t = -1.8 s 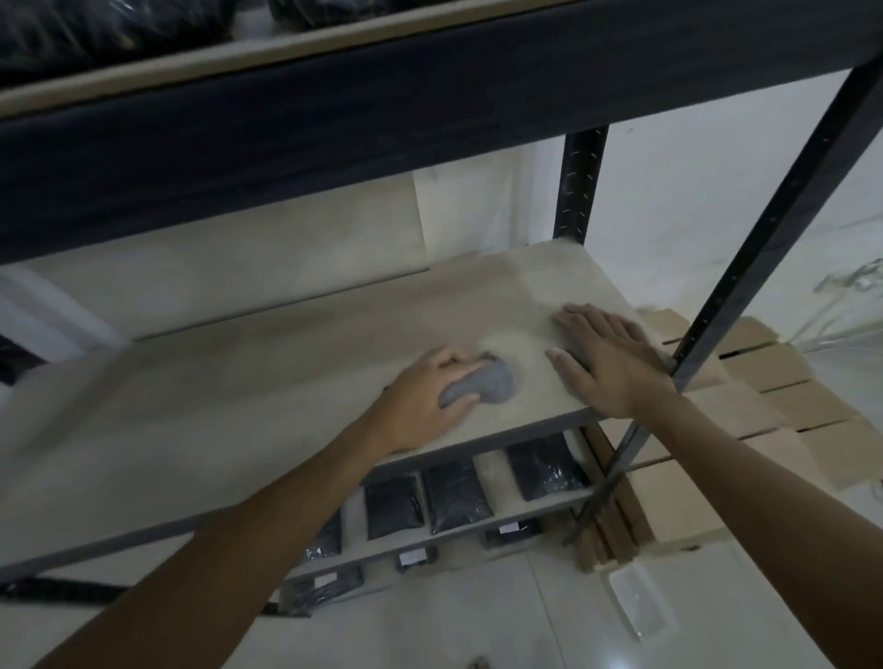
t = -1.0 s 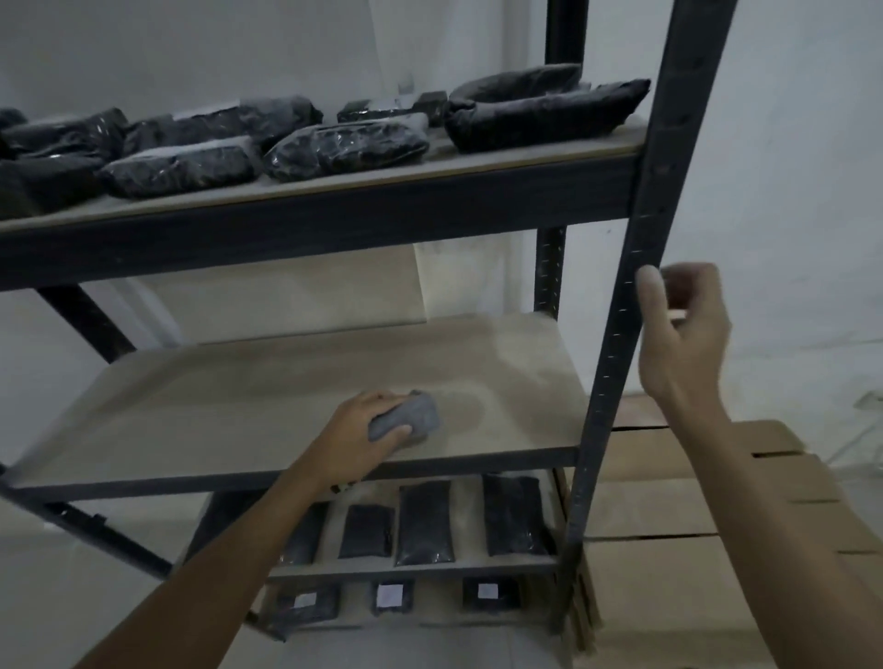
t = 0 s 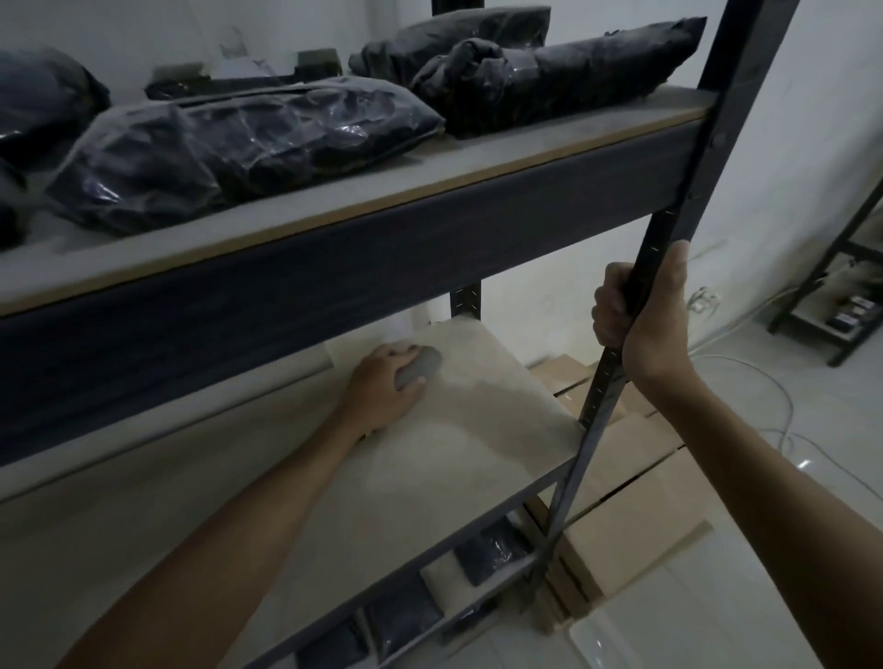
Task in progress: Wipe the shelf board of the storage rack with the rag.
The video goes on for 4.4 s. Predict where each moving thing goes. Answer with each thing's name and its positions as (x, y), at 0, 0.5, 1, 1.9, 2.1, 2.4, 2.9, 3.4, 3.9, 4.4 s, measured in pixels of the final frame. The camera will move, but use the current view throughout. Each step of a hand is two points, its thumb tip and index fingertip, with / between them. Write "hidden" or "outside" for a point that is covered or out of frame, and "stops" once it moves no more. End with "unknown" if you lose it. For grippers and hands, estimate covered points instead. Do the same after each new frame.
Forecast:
gray rag with green and black trim: (419, 366) (461, 354) (446, 326) (502, 377) (500, 319) (514, 352) (544, 370) (535, 411) (504, 404) (472, 364)
left hand: (421, 378)/(412, 345) (463, 365)/(454, 339) (450, 334)/(443, 313) (504, 386)/(512, 374) (498, 335)/(496, 313) (516, 364)/(512, 345) (542, 380)/(546, 358) (531, 421)/(539, 398) (497, 417)/(507, 398) (466, 382)/(470, 363)
right hand: (675, 232)/(624, 309) (682, 235)/(629, 308) (651, 276)/(607, 352) (648, 284)/(602, 349) (647, 281)/(603, 349) (650, 281)/(607, 342) (651, 278)/(606, 337) (651, 276)/(604, 343) (660, 281)/(609, 347) (658, 282)/(616, 349)

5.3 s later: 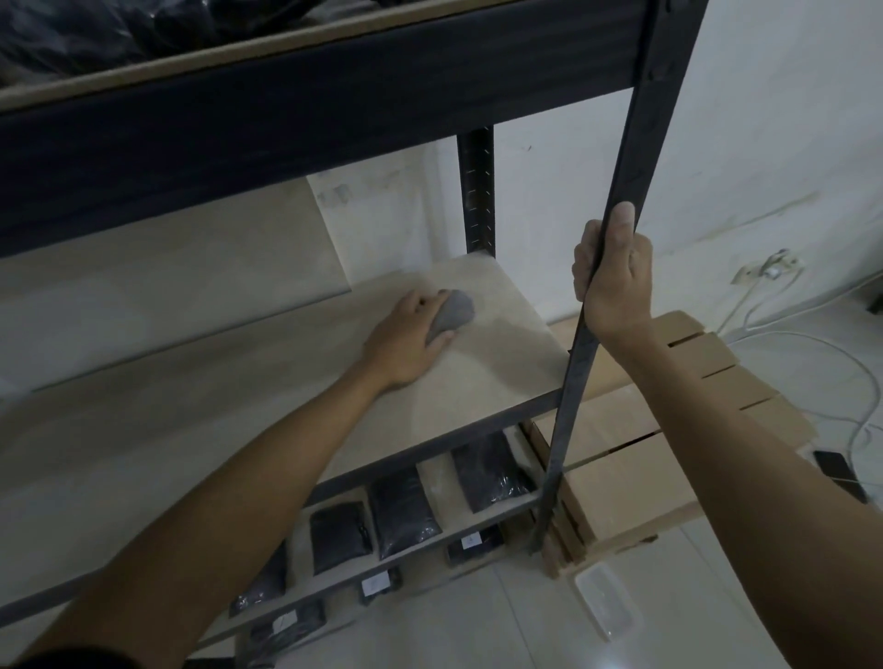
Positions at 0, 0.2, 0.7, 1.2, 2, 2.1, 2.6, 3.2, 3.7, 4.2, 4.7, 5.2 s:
gray rag with green and black trim: (451, 312) (490, 359) (458, 325) (480, 421) (428, 325) (432, 326) (437, 332) (404, 269) (449, 278) (411, 297) (424, 256) (504, 369)
left hand: (452, 328)/(448, 289) (486, 373)/(491, 323) (454, 339)/(455, 300) (473, 427)/(498, 394) (428, 339)/(429, 316) (428, 335)/(440, 322) (433, 344)/(436, 314) (399, 281)/(393, 274) (442, 289)/(446, 277) (407, 309)/(408, 286) (422, 267)/(420, 251) (502, 380)/(517, 339)
right hand: (620, 195)/(587, 280) (622, 192)/(599, 272) (619, 185)/(590, 269) (620, 191)/(586, 277) (629, 184)/(584, 262) (629, 184)/(580, 263) (631, 180)/(588, 261) (631, 183)/(586, 265) (628, 183)/(579, 263) (632, 182)/(579, 260) (628, 182)/(583, 260) (629, 183)/(582, 266)

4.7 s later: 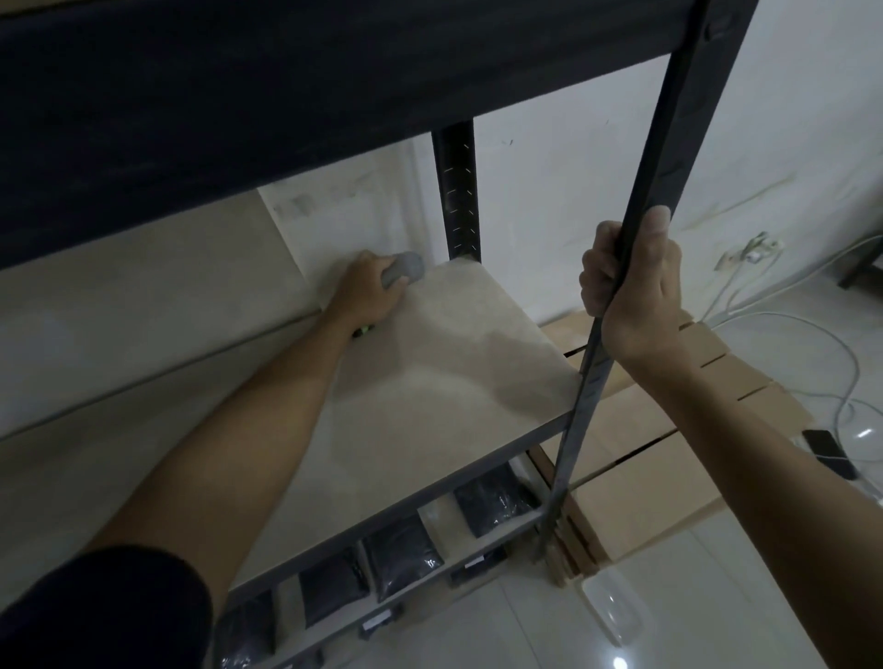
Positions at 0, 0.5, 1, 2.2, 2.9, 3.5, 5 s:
gray rag with green and black trim: (403, 269) (508, 400) (493, 386) (541, 394) (529, 328) (525, 343) (343, 314)
left hand: (402, 281)/(398, 263) (507, 414)/(519, 364) (491, 397)/(495, 343) (540, 407)/(561, 381) (525, 345)/(529, 324) (523, 355)/(523, 312) (340, 324)/(336, 301)

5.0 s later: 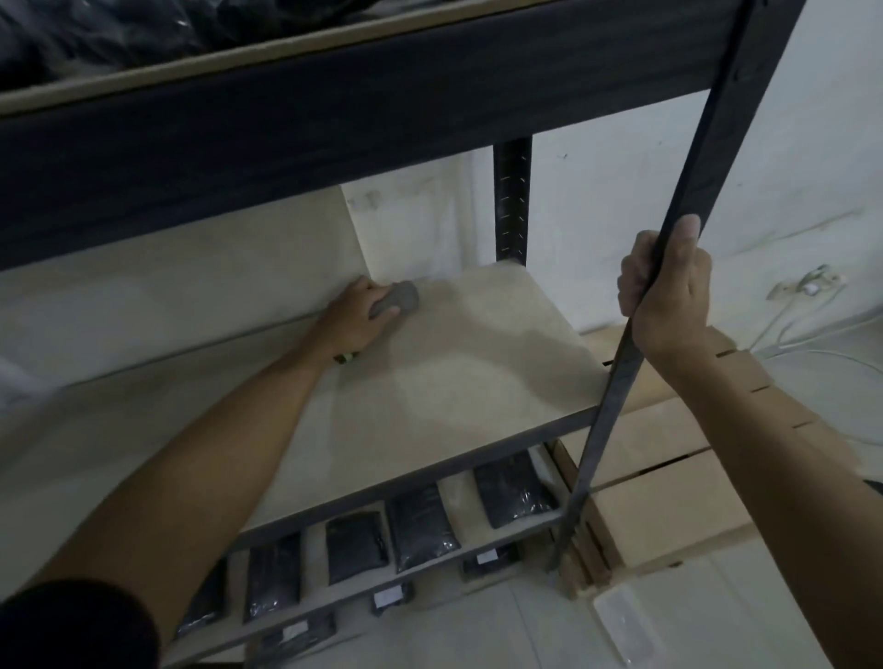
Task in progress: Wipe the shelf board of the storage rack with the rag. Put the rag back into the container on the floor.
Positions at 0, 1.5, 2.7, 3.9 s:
gray rag with green and black trim: (396, 299) (159, 355) (341, 497) outside
left hand: (393, 307)/(390, 288) (157, 371)/(141, 361) (338, 512)/(342, 472) outside/(544, 656)
right hand: (691, 201)/(637, 285) (454, 374)/(456, 357) (441, 417)/(438, 414) outside

